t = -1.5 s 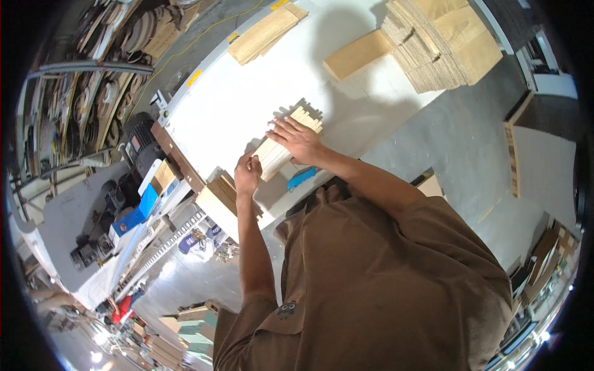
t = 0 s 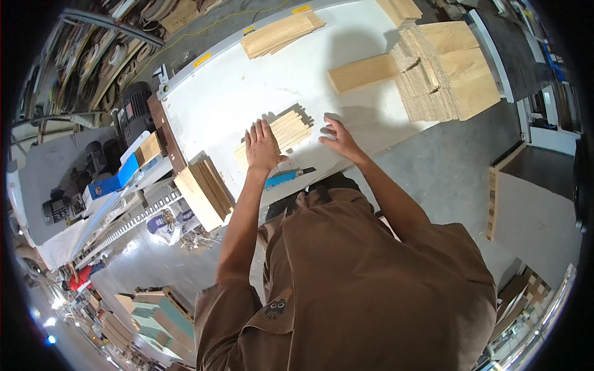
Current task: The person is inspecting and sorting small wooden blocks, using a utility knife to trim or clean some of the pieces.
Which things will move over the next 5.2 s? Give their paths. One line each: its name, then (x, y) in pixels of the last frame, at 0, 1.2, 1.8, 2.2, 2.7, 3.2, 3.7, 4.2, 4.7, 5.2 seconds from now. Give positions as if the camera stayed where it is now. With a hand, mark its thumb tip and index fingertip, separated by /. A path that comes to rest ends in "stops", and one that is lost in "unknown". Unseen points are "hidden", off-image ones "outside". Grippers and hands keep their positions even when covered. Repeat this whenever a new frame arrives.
bundle of light wooden boards: (275, 139) (271, 144) (268, 143) (266, 143) (273, 140) (270, 139) (265, 152) (269, 149) (270, 147) (266, 150)
thin bunch of wooden boards: hidden hidden hidden hidden hidden (250, 128) (254, 109) (175, 192) (198, 199) (191, 202)
left hand: (287, 154)/(262, 118) (282, 159)/(270, 137) (285, 159)/(262, 127) (249, 151)/(253, 125) (265, 136)/(268, 124) (260, 136)/(257, 121) (262, 126)/(254, 113) (170, 194)/(176, 191) (191, 199)/(195, 197) (290, 170)/(261, 160)
right hand: (318, 139)/(324, 118) (294, 164)/(290, 113) (273, 158)/(259, 134) (273, 159)/(262, 134) (277, 159)/(265, 133) (272, 158)/(260, 130) (271, 165)/(258, 136) (271, 159)/(264, 135) (273, 157)/(266, 132) (272, 159)/(262, 135)

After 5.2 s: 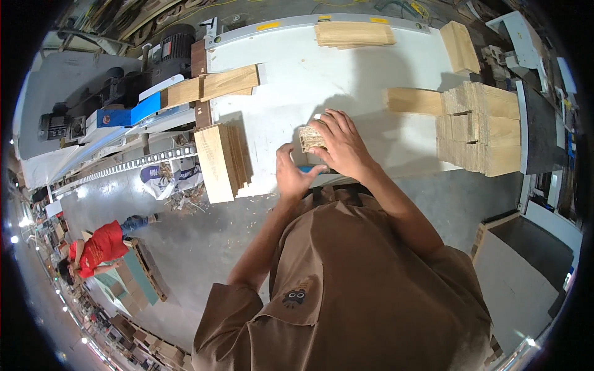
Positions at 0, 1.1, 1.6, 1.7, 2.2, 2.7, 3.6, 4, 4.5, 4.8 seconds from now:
blue utility knife: (309, 170) (309, 170) (309, 170) (309, 170) (285, 169) (292, 129) (269, 139) (289, 159) (291, 140) (286, 146)
thin bunch of wooden boards: hidden (199, 145) (214, 161) stops
left hand: (321, 165)/(297, 146) (222, 156)/(182, 157) (290, 162)/(281, 153) (313, 177)/(310, 159) (279, 165)/(283, 168) (288, 114)/(298, 118) (273, 150)/(265, 134) (291, 168)/(285, 147) (291, 152)/(286, 134) (286, 159)/(282, 142)

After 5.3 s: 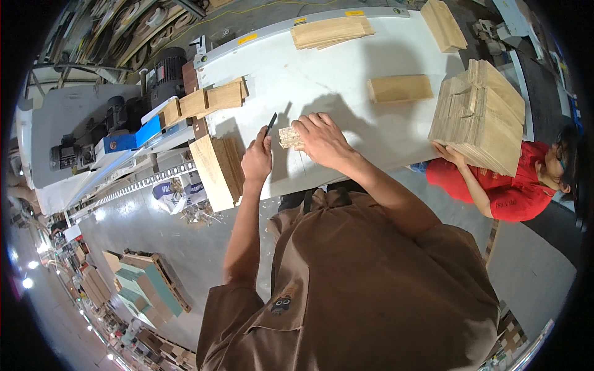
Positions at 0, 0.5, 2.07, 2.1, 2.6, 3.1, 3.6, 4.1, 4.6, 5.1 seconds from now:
blue utility knife: (267, 130) (272, 157) (283, 144) stops
bundle of light wooden boards: (291, 137) (291, 139) (414, 88) (411, 89) (404, 87) stops
second bundle of light wooden boards: (222, 96) (222, 96) (222, 96) (222, 96) (222, 96) (219, 103) (224, 107) (317, 106) stops
left hand: (269, 137)/(264, 128) (282, 146)/(280, 156) (399, 102)/(393, 66) (399, 103)/(389, 67) (187, 129)/(182, 90) (211, 116)/(212, 95) (219, 120)/(220, 93) (307, 119)/(310, 96) (289, 107)/(279, 94) (290, 103)/(279, 86)
right hand: (306, 138)/(296, 123) (296, 148)/(292, 125) (360, 170)/(364, 158) (359, 169)/(363, 157) (335, 159)/(338, 148) (326, 168)/(332, 157) (329, 168)/(335, 157) (339, 157)/(350, 145) (333, 123)/(362, 104) (331, 124)/(354, 104)

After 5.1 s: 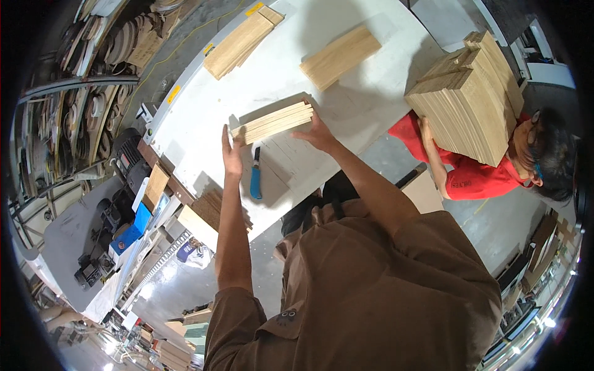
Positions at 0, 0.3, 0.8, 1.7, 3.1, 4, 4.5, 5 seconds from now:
second bundle of light wooden boards: (272, 123) (279, 121) (280, 137) (279, 141) (287, 129) (281, 141) (285, 139) (287, 131)
thin bunch of wooden boards: hidden hidden hidden hidden (276, 125) (209, 233) stops
light wooden board: (156, 185) (156, 185) (156, 185) (156, 185) (156, 185) (156, 185) (156, 181) (192, 127)
left hand: (243, 136)/(226, 123) (277, 136)/(268, 110) (294, 146)/(279, 126) (265, 139)/(269, 128) (277, 124)/(274, 112) (203, 240)/(206, 236) (168, 193)/(146, 184) (206, 133)/(185, 115)
right hand: (291, 133)/(305, 100) (300, 128)/(306, 99) (289, 148)/(270, 122) (286, 152)/(270, 133) (294, 145)/(283, 123) (296, 141)/(288, 124) (301, 139)/(291, 121) (299, 137)/(301, 115)

